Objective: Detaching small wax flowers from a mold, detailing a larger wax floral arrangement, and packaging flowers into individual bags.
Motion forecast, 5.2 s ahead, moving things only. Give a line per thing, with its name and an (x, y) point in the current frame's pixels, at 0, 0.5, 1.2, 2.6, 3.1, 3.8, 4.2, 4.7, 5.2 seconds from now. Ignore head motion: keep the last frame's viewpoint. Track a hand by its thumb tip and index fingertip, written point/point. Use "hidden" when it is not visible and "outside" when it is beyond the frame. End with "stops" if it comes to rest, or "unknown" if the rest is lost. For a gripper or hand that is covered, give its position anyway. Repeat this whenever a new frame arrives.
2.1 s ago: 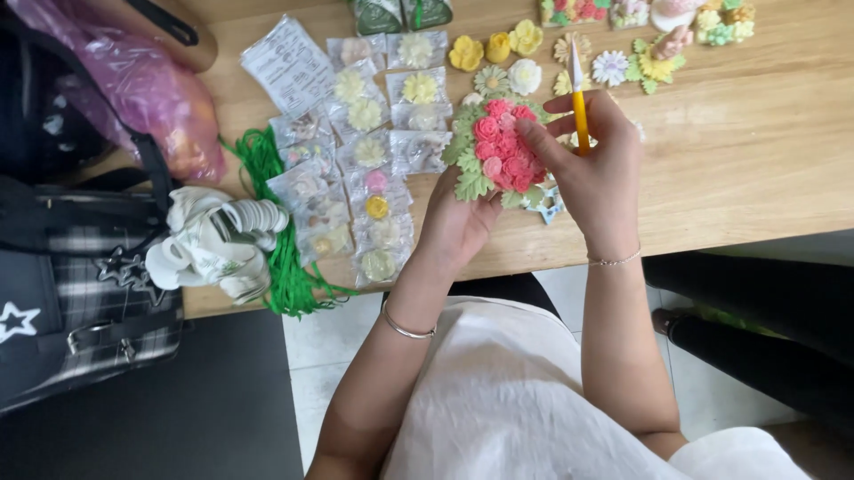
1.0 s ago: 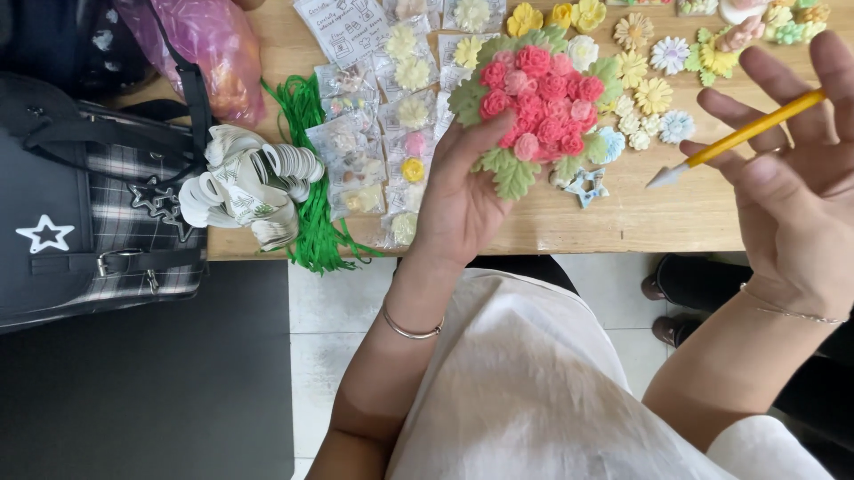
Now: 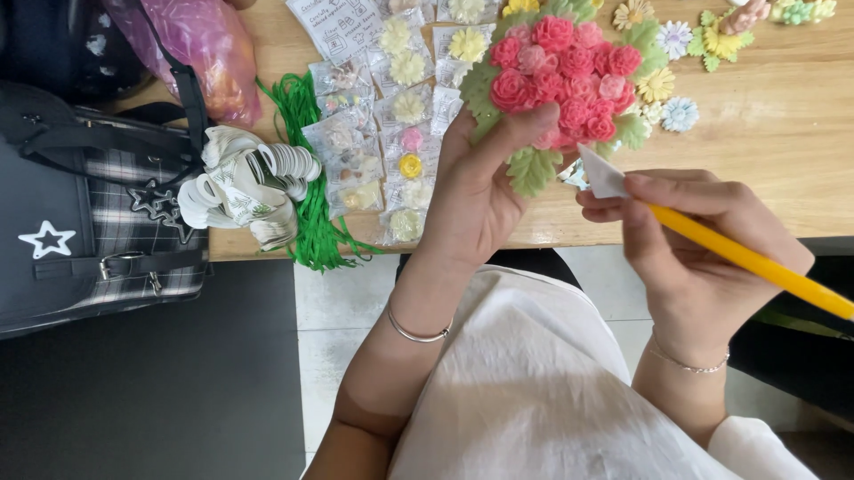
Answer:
pink wax rose arrangement with green leaves: (560, 87) (577, 91) (561, 89) (570, 88) (569, 90) (562, 89) (559, 89) (561, 92) (560, 97)
yellow sculpting tool with white cone tips: (747, 259) (699, 301) (706, 276) (716, 285) (723, 283) (671, 300) (663, 295) (674, 293) (677, 294)
left hand: (534, 116)/(534, 78) (534, 118)/(547, 103) (551, 140)/(530, 91) (567, 144)/(549, 96) (567, 147)/(548, 100) (577, 144)/(548, 99) (578, 145)/(550, 97) (579, 150)/(559, 106) (576, 156)/(540, 92)
right hand: (639, 191)/(645, 177) (596, 206)/(624, 211) (598, 197)/(619, 206) (613, 188)/(639, 201) (616, 193)/(634, 205) (599, 198)/(621, 204) (599, 198)/(618, 202) (614, 194)/(629, 201) (609, 192)/(627, 198)

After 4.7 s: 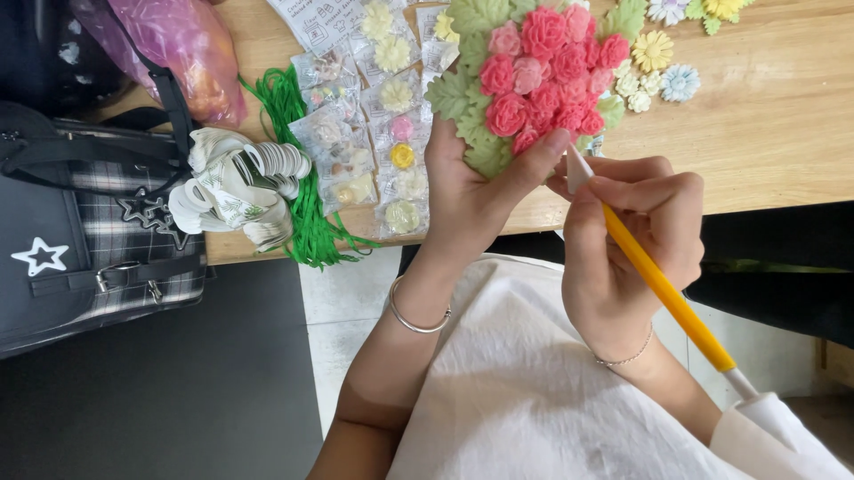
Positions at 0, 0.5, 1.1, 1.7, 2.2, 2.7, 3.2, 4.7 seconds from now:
yellow sculpting tool with white cone tips: (662, 284) (665, 284) (683, 287) (700, 279) (704, 271) (722, 254) (716, 263) (728, 276)
left hand: (559, 141)/(536, 96) (556, 147)/(516, 83) (557, 150)/(514, 82) (555, 152)/(511, 73) (552, 155)/(509, 78) (550, 159)/(506, 82) (548, 158)/(501, 81) (551, 150)/(523, 94)

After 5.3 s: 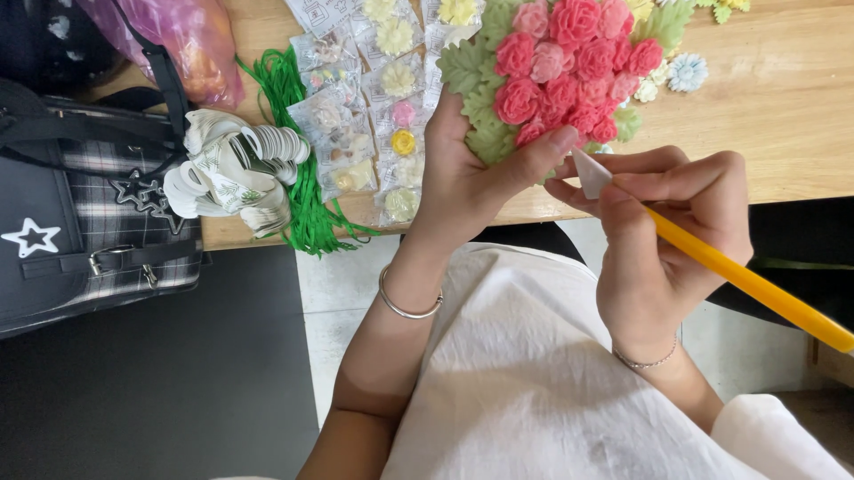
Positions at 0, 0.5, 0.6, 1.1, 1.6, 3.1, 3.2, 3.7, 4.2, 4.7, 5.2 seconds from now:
yellow sculpting tool with white cone tips: (745, 277) (741, 276) (741, 277) (727, 263) (729, 259) (736, 271) (735, 272) (723, 274) (735, 281) (704, 281) (690, 286)
left hand: (562, 142)/(532, 81) (562, 142)/(532, 81) (562, 143)/(533, 79) (558, 141)/(534, 82) (552, 130)/(527, 78) (561, 135)/(529, 72) (560, 136)/(528, 73) (562, 137)/(532, 75) (553, 123)/(531, 82) (556, 136)/(532, 81) (560, 133)/(534, 82)
right hand: (626, 183)/(646, 182) (620, 179)/(642, 182) (620, 177)/(642, 184) (611, 176)/(630, 186) (619, 168)/(637, 175) (624, 177)/(646, 180) (624, 176)/(647, 179) (615, 175)/(637, 183) (632, 176)/(662, 186) (598, 183)/(627, 185) (597, 184)/(622, 186)

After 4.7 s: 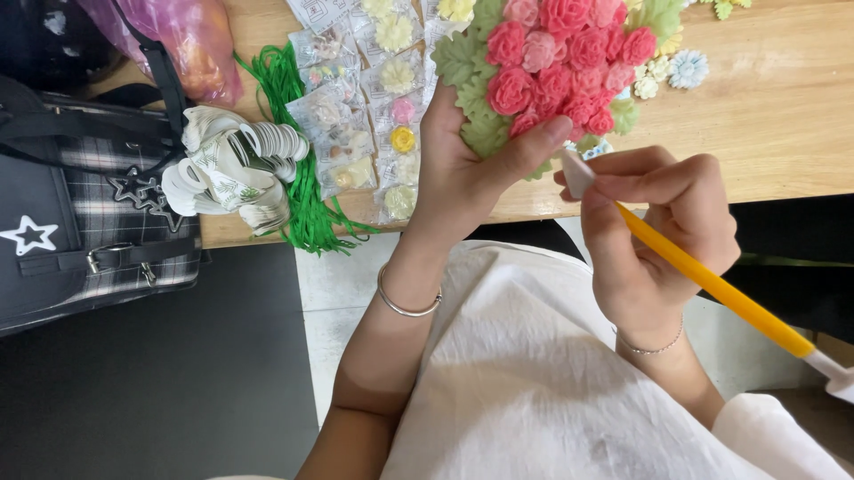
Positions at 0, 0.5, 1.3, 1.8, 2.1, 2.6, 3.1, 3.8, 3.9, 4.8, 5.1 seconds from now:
yellow sculpting tool with white cone tips: (709, 279) (694, 283) (663, 291) (661, 280) (669, 280) (672, 277) (671, 284) (661, 288) (662, 282) (663, 277) (667, 275)
left hand: (557, 131)/(533, 76) (562, 129)/(535, 77) (564, 128)/(534, 75) (567, 131)/(533, 56) (568, 130)/(527, 56) (568, 128)/(530, 53) (566, 130)/(535, 62) (569, 132)/(528, 57) (567, 130)/(529, 57) (563, 133)/(535, 54) (563, 131)/(540, 78)
right hand: (601, 179)/(629, 181) (599, 180)/(625, 182) (587, 182)/(616, 185) (585, 175)/(608, 179) (595, 175)/(614, 189) (600, 174)/(618, 188) (604, 175)/(627, 184) (597, 176)/(619, 180) stops

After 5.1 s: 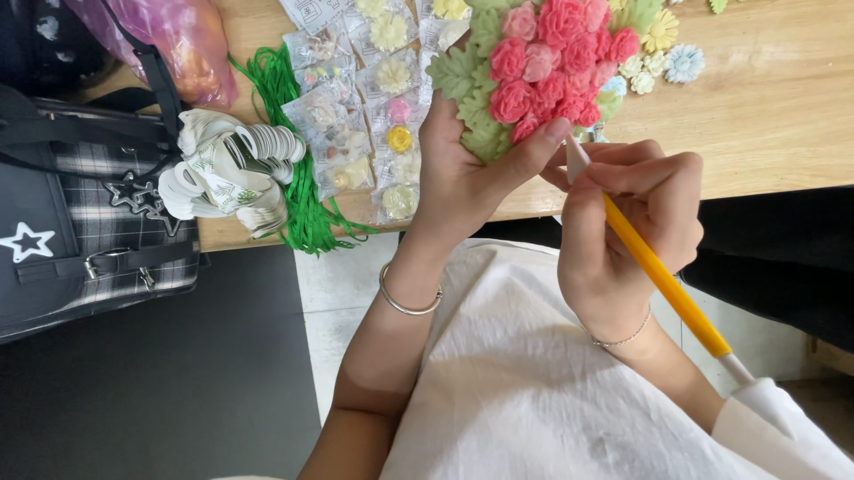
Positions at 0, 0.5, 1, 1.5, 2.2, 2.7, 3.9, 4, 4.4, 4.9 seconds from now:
yellow sculpting tool with white cone tips: (660, 272) (659, 281) (670, 273) (702, 257) (704, 243) (700, 251) (684, 263) (683, 264) (690, 261) (690, 258)
left hand: (554, 131)/(531, 79) (554, 126)/(530, 75) (553, 126)/(529, 76) (539, 104)/(525, 61) stops

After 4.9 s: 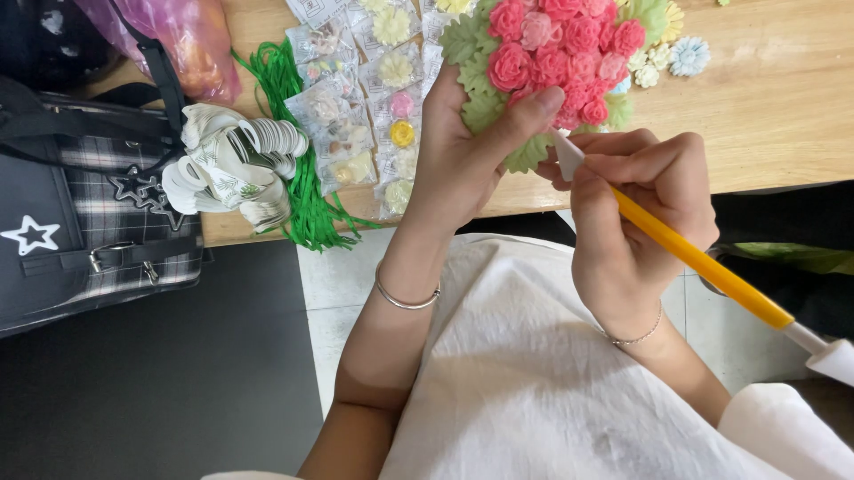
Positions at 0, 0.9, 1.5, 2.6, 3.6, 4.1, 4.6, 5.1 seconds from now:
pink wax rose arrangement with green leaves: (554, 56) (555, 56) (561, 64) (559, 55) (555, 54) (507, 42) (486, 35) (484, 57)
yellow sculpting tool with white cone tips: (694, 255) (614, 283) (630, 284) (617, 285) (610, 274) (693, 274) (620, 166) (568, 134)
left hand: (545, 99)/(530, 56) (496, 74)/(525, 54) (505, 81)/(534, 59) (509, 79)/(528, 49) (507, 74)/(530, 60) (495, 77)/(482, 33) (502, 86)/(476, 32) (483, 78)/(472, 44)
right hand: (593, 162)/(610, 169) (548, 181)/(567, 176) (557, 190)/(573, 187) (551, 182)/(568, 177) (545, 176)/(561, 172) (631, 176)/(644, 183) (564, 143)/(551, 115) (558, 125)/(547, 114)

